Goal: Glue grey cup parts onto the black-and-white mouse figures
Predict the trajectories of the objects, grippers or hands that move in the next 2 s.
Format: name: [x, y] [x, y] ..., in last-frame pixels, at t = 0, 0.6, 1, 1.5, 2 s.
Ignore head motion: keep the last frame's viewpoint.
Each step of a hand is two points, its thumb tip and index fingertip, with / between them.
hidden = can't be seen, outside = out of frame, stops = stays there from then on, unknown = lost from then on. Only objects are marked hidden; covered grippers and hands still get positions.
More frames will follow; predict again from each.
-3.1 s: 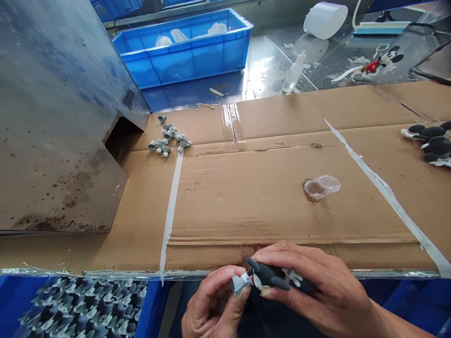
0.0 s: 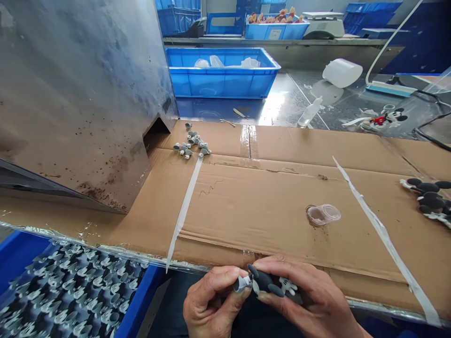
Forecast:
grey cup part: [242, 283] [243, 283] [239, 286] [191, 332] outside
black-and-white mouse figure: [273, 284] [274, 285] [270, 287] [231, 319] outside
left hand: [251, 288]/[242, 277] [250, 288]/[243, 276] [247, 294]/[239, 281] outside/[191, 325] outside
right hand: [263, 288]/[258, 273] [263, 290]/[260, 274] [258, 295]/[256, 277] [215, 323]/[211, 306] outside/[122, 321]

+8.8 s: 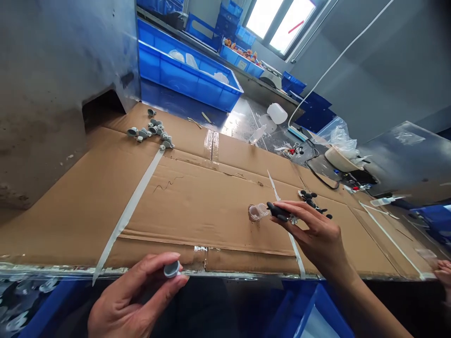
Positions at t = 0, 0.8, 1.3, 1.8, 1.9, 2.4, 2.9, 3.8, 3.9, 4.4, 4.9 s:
grey cup part: hidden [171, 273] [169, 273] [178, 286] [179, 285] [185, 278] stops
black-and-white mouse figure: [282, 213] [273, 213] [281, 214] [259, 262] [239, 268] [220, 271] [219, 268] [214, 272] stops
right hand: [273, 216]/[272, 205] [269, 215]/[265, 207] [274, 216]/[271, 207] [250, 268]/[244, 247] [231, 275]/[225, 253] [212, 277]/[205, 259] [211, 272]/[206, 257] [203, 276]/[202, 263] [203, 275]/[201, 262] [206, 271]/[202, 260] [205, 275]/[201, 264]

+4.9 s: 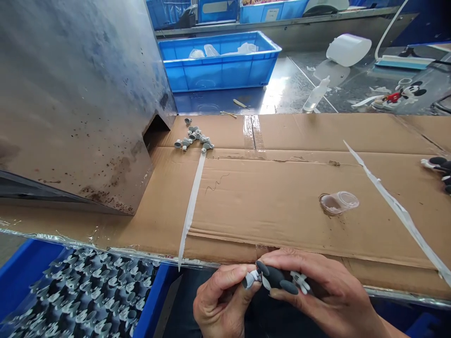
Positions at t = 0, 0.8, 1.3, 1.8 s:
right hand: [274, 278]/[266, 266] [275, 285]/[269, 271] [274, 287]/[264, 268] [273, 289]/[261, 268]

